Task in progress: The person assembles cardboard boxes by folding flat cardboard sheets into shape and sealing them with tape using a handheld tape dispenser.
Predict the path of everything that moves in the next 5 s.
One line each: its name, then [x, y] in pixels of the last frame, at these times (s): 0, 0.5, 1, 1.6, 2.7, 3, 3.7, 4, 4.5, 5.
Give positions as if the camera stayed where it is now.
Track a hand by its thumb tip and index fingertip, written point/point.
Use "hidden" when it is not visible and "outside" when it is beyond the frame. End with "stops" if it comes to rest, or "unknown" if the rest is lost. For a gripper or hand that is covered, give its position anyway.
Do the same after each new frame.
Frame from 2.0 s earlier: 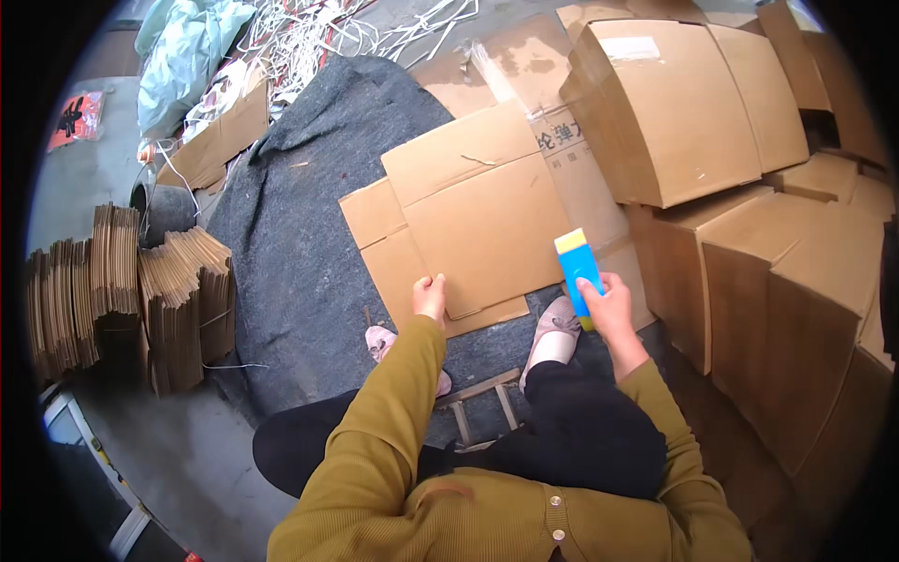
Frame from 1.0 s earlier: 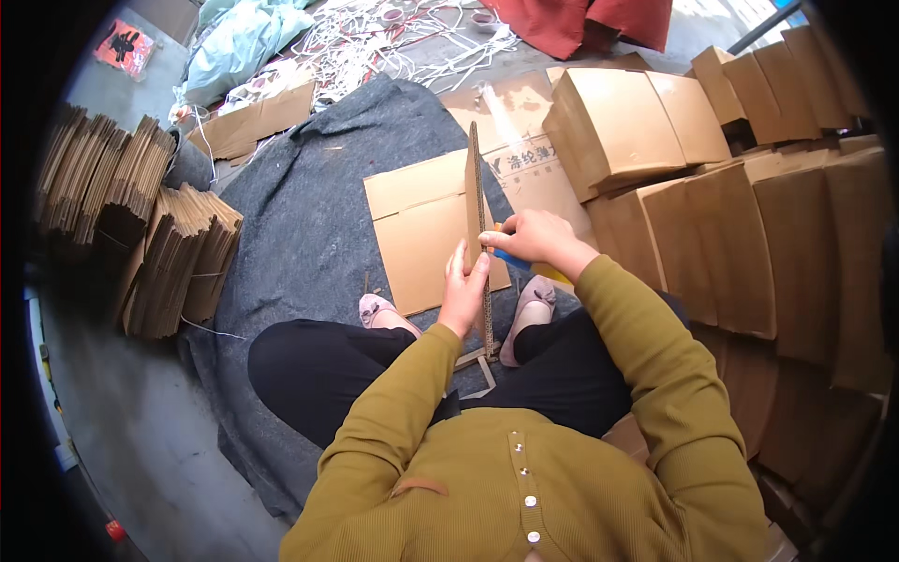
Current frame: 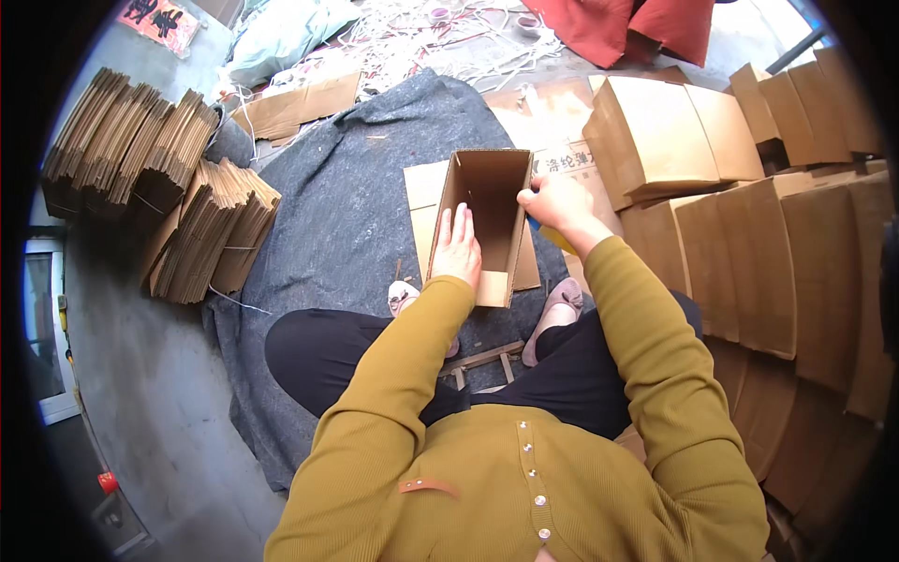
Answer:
brown cardboard box: [485, 225] [484, 225] [487, 224] [480, 211] [464, 208] [496, 203] [468, 206] [468, 206] [468, 206] [477, 211]
blue and yellow tape dispenser: [551, 232] [540, 230] [545, 233] [563, 215] [524, 141] [568, 177] [531, 192] [558, 188] stops
left hand: [470, 252]/[466, 230] [481, 182]/[492, 138] [483, 220]/[484, 177] [502, 246]/[478, 206] [485, 254]/[471, 225] [497, 247]/[495, 237] [489, 172]/[496, 182] [430, 178]/[433, 185] [456, 185]/[463, 190] [457, 191]/[460, 193]
right hand: [524, 197]/[532, 192] [517, 195]/[526, 195] [515, 194]/[530, 192] [490, 213]/[524, 197] [521, 129]/[523, 112] [587, 173]/[590, 154] [546, 190]/[547, 174] [569, 185]/[572, 174] [561, 183]/[565, 176] [563, 189]/[565, 179]

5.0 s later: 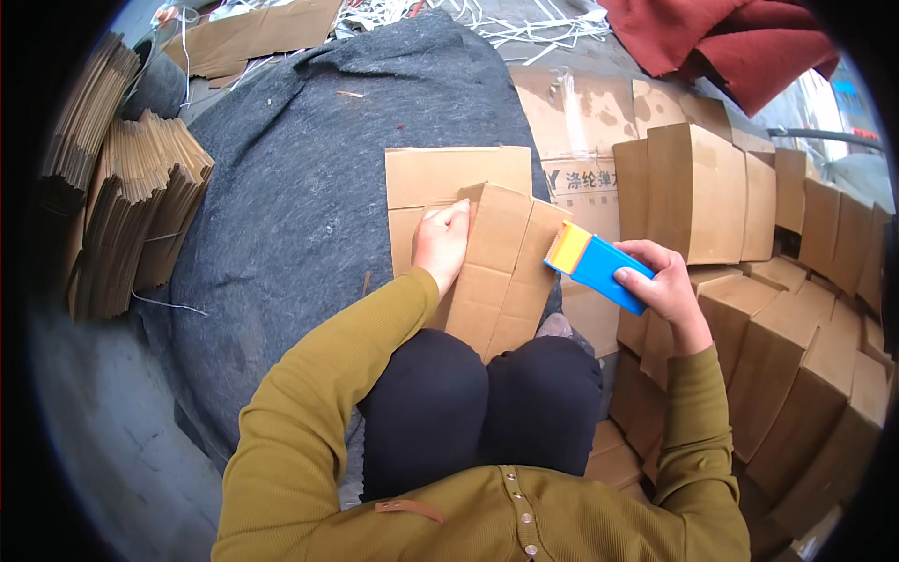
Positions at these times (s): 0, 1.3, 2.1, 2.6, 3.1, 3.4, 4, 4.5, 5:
brown cardboard box: [499, 264] [501, 269] [514, 257] [501, 310] [501, 310] [501, 310] [501, 310] [492, 273] [499, 305]
blue and yellow tape dispenser: [600, 267] [567, 252] [587, 294] [669, 389] [562, 425] [588, 392] [553, 351] [554, 346] [551, 341]
left hand: [462, 209]/[461, 205] [539, 201]/[507, 198] [552, 237]/[539, 179] [588, 375]/[633, 332] [485, 387]/[504, 374] [438, 334]/[449, 339] [419, 283]/[422, 289] [434, 282]/[419, 274] [435, 304]/[433, 278]
right hand: [618, 274]/[616, 249] [556, 249]/[564, 252] [591, 278]/[581, 284] [678, 429]/[674, 363] [575, 452]/[581, 403] [604, 410]/[605, 387] [566, 363]/[569, 347] [565, 354]/[566, 340] [562, 346]/[563, 332]

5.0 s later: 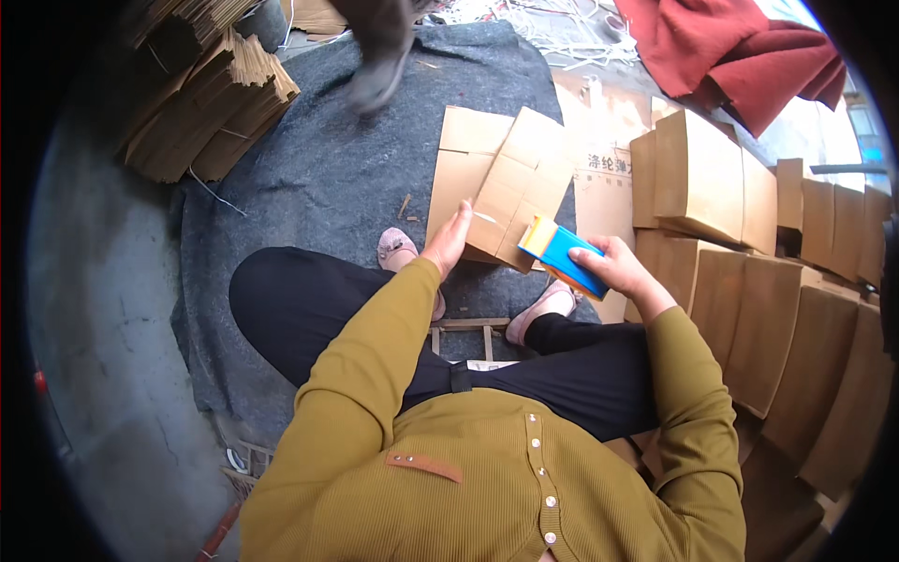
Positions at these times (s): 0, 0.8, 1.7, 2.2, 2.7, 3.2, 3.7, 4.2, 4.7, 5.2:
brown cardboard box: [523, 190] [537, 194] [536, 192] [538, 191] [536, 189] [532, 183] [522, 176] [514, 183] [502, 233] [507, 241]
blue and yellow tape dispenser: [563, 256] [567, 259] [613, 294] [600, 288] [558, 262] [544, 286] [535, 306] [489, 295] [624, 252] [596, 282]
left hand: [468, 201]/[468, 200] [502, 264]/[501, 267] [500, 262]/[502, 263] [498, 260]/[502, 262] [500, 261]/[503, 261] [502, 255]/[508, 244] [497, 251]/[491, 219] [525, 128]/[515, 98] [434, 180]/[419, 194] [435, 190]/[432, 191]
right hand: [573, 253]/[575, 256] [574, 257]/[578, 263] [624, 297]/[624, 306] [606, 285]/[612, 290] [540, 260]/[553, 256] [535, 277]/[548, 263] [525, 296]/[533, 277] [488, 287]/[497, 272] [613, 243]/[633, 244] [585, 263]/[602, 269]

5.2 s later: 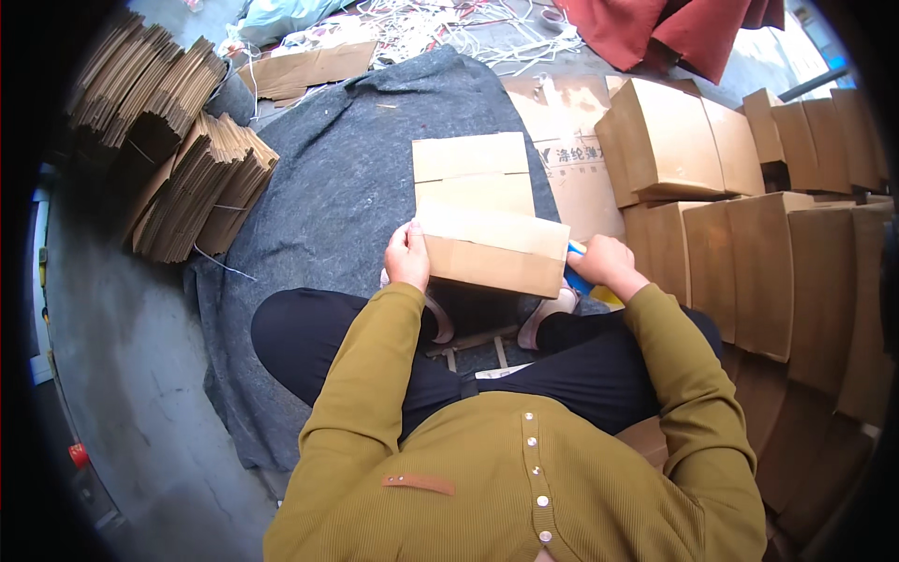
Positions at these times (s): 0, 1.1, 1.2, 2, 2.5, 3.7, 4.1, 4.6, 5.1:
brown cardboard box: [492, 253] [488, 208] [488, 208] [488, 208] [488, 208] [488, 208] [487, 215] [484, 211] [477, 212]
blue and yellow tape dispenser: [587, 271] [585, 251] [585, 255] [518, 192] [521, 198] [514, 201] [515, 202] [520, 202] [507, 201]
left hand: [414, 222]/[415, 224] [534, 219]/[544, 225] [533, 225]/[542, 232] [407, 182]/[408, 187] [415, 187]/[417, 190] [414, 197]/[417, 198] [440, 200]/[439, 198] [440, 198]/[442, 202] [449, 181]/[439, 161]
right hand: [571, 256]/[591, 257] [606, 251]/[616, 256] [602, 255]/[614, 260] [509, 178]/[540, 183] [517, 185]/[549, 189] [506, 185]/[542, 190] [504, 186]/[543, 189] [511, 187]/[544, 189] [503, 201]/[535, 198]

